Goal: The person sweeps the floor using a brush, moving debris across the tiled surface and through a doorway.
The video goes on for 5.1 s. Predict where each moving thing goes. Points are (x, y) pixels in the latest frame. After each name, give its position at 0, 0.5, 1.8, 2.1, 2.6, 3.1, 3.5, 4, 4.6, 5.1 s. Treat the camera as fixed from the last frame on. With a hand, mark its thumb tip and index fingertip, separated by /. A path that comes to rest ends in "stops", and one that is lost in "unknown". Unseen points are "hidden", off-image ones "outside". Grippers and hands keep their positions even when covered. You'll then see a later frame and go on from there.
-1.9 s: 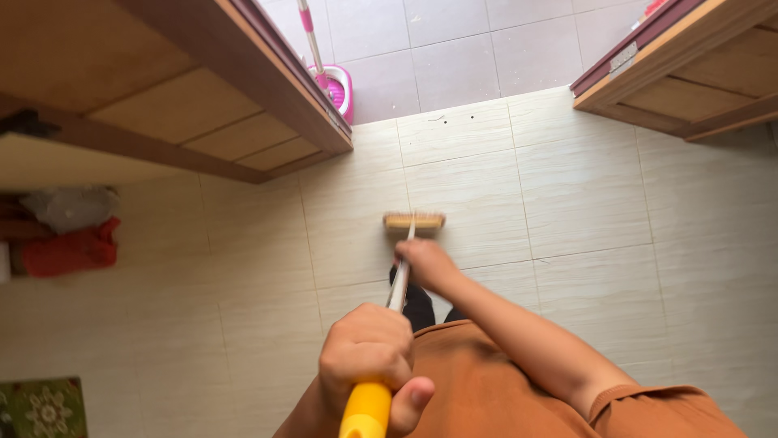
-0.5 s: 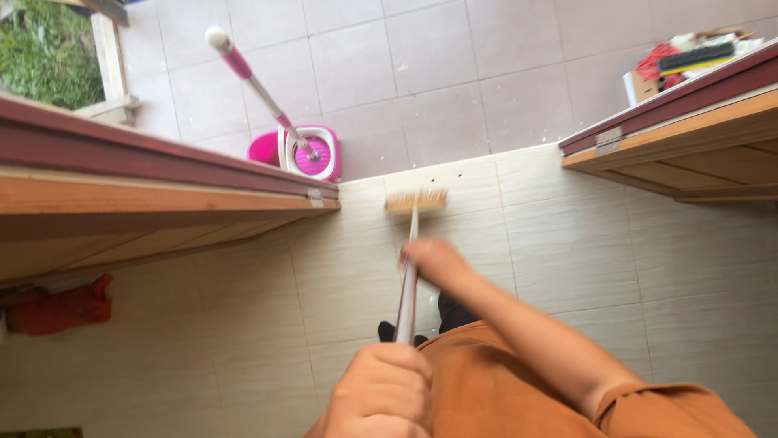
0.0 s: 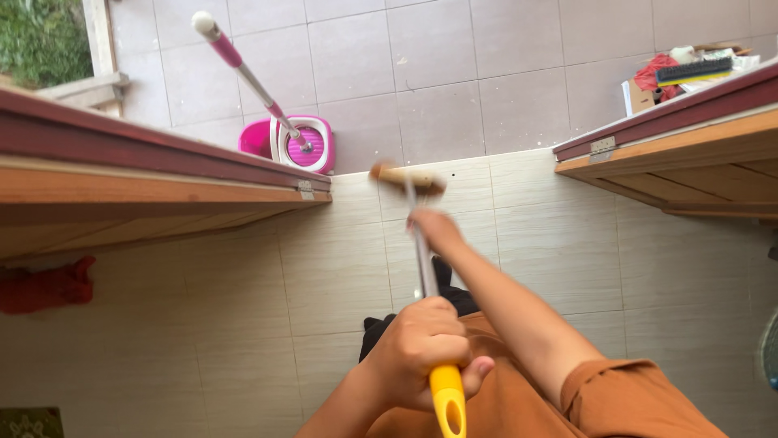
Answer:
broom with yellow grip: (425, 268) (431, 268) (496, 258) (513, 270) (536, 222) (531, 275) (524, 249) (511, 249) (517, 253) (432, 340)
left hand: (486, 364)/(445, 369) (456, 401)/(408, 402) (592, 402)/(525, 367) (616, 387)/(554, 365) (624, 370)/(567, 341) (651, 376)/(580, 333) (612, 396)/(562, 360) (638, 373)/(562, 348) (631, 377)/(578, 354) outside
right hand: (417, 225)/(411, 225) (444, 221)/(442, 220) (484, 234)/(482, 232) (489, 254)/(490, 250) (511, 161)/(515, 154) (497, 275)/(493, 269) (496, 188)/(492, 186) (482, 219)/(484, 215) (479, 195)/(484, 188) (415, 296)/(402, 273)

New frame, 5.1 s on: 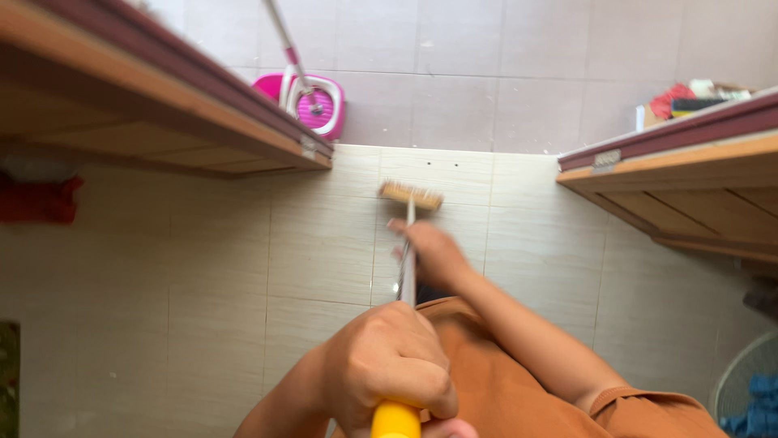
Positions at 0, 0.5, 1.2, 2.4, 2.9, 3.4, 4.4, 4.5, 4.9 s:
broom with yellow grip: (407, 277) outside outside (381, 262) (278, 321) (265, 327) (193, 364) (196, 356) (224, 331)
left hand: (466, 432)/(415, 415) outside (349, 416)/(333, 406) (430, 217)/(419, 229) (296, 294)/(292, 308) (314, 295)/(299, 306) (220, 336)/(212, 335) (225, 326)/(216, 329) (301, 292)/(295, 292)
right hand: (398, 252)/(390, 226) (346, 436)/(319, 422) outside (313, 380)/(330, 377) (263, 364)/(278, 357) (194, 397)/(206, 408) (143, 430)/outside (149, 419)/(159, 428) outside

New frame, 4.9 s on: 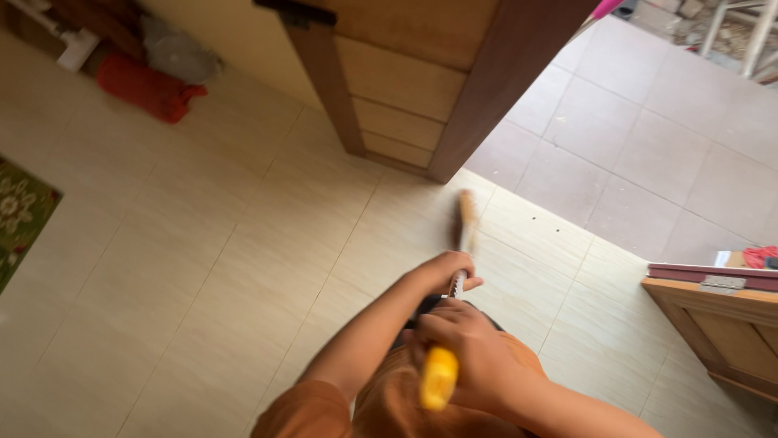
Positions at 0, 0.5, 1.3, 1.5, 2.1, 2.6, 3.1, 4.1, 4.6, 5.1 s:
broom with yellow grip: (457, 287) (482, 272) (260, 262) (280, 287) (322, 406) outside (180, 336) (162, 307) (166, 278) (173, 272)
left hand: (481, 283)/(470, 280) (490, 269)/(498, 264) (282, 245)/(275, 244) (313, 269)/(304, 270) (394, 383)/(389, 381) (314, 387)/(329, 396) (229, 262)/(255, 224) (253, 23)/outside (284, 46)/outside (256, 61)/(275, 1)
right hand: (412, 343)/(431, 352) (460, 307)/(486, 323) (227, 296)/(235, 300) (241, 319)/(242, 339) outside outside (169, 354)/(171, 365) (140, 330)/(131, 341) (143, 302)/(138, 316) (150, 289)/(148, 302)

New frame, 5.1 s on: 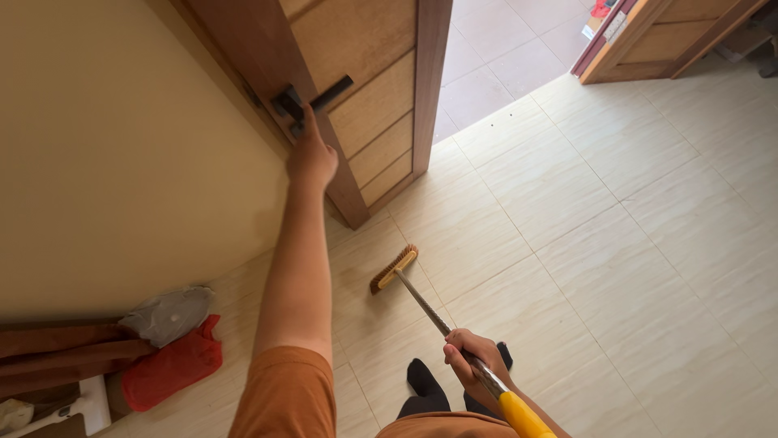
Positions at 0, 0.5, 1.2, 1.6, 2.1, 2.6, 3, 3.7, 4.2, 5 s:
broom with yellow grip: (438, 322) (424, 337) (478, 372) (461, 371) (381, 324) (402, 296) (421, 288) (423, 279) (395, 270) (441, 260)
wooden door with black handle: (353, 97) (376, 104) (477, 133) (503, 153) (503, 153) (503, 153) (550, 75) (531, 111) stops
left hand: (324, 152)/(300, 106) (391, 193)/(377, 140) (456, 211)/(483, 179) (460, 373)/(475, 332) (369, 309)/(378, 306) (385, 270)/(375, 282) (409, 264)/(395, 275) (401, 269)/(397, 268) (387, 267)/(376, 275) (445, 254)/(430, 251)
right hand: (444, 347)/(452, 359) (421, 377)/(421, 370) (479, 385)/(493, 404) (473, 403)/(480, 402) (395, 395)/(404, 380) (617, 206)/(623, 181) (683, 101)/(670, 90) (503, 233)/(511, 191) (420, 287)/(427, 282) (459, 288)/(464, 298)

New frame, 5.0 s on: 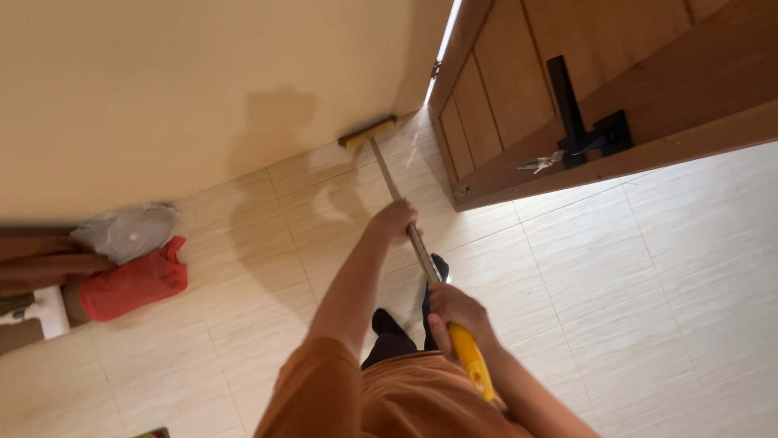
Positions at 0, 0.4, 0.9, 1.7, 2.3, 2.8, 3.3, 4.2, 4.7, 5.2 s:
broom with yellow grip: (421, 252) (481, 300) (448, 258) (414, 344) (384, 362) (541, 428) (442, 412) outside (437, 371) (444, 355)
left hand: (427, 232)/(411, 226) (484, 286)/(453, 282) (445, 237)/(432, 227) (406, 307)/(392, 309) (392, 346)/(362, 335) (551, 399)/(518, 395) (431, 370)/(398, 377) (600, 428)/(565, 424) (418, 328)/(402, 333) (437, 329)/(410, 329)
right hand: (432, 311)/(436, 323) (510, 367)/(523, 389) (460, 311)/(466, 325) (442, 424)/(450, 432) outside outside outside outside outside (473, 420)/(482, 437)

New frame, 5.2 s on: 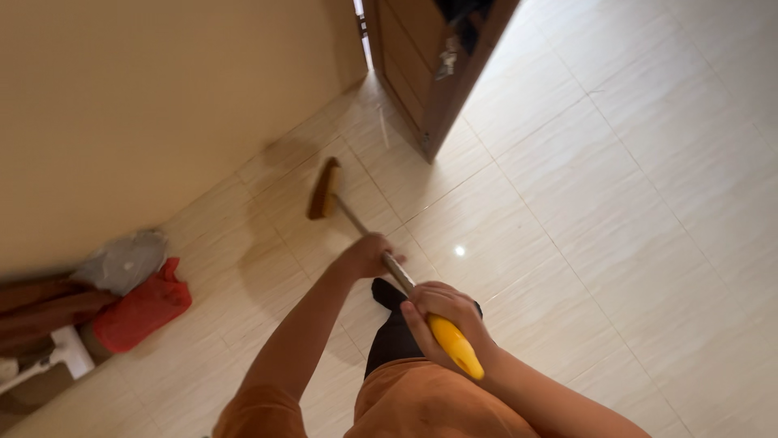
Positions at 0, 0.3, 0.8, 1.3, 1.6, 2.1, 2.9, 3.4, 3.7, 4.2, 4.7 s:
broom with yellow grip: (399, 273) (482, 297) (545, 361) (541, 344) (560, 361) outside outside outside outside (470, 427) (549, 404)
left hand: (404, 262)/(380, 269) (497, 287)/(468, 286) (527, 325)/(494, 336) (532, 318)/(512, 325) (560, 309)/(551, 310) (439, 427)/outside outside (369, 437)/outside (404, 432)/(380, 436) (502, 378)/(483, 374) (531, 369)/(504, 383)
right hand: (405, 304)/(417, 317) (479, 347)/(509, 370) outside (585, 419)/(618, 436) outside outside outside outside outside outside outside

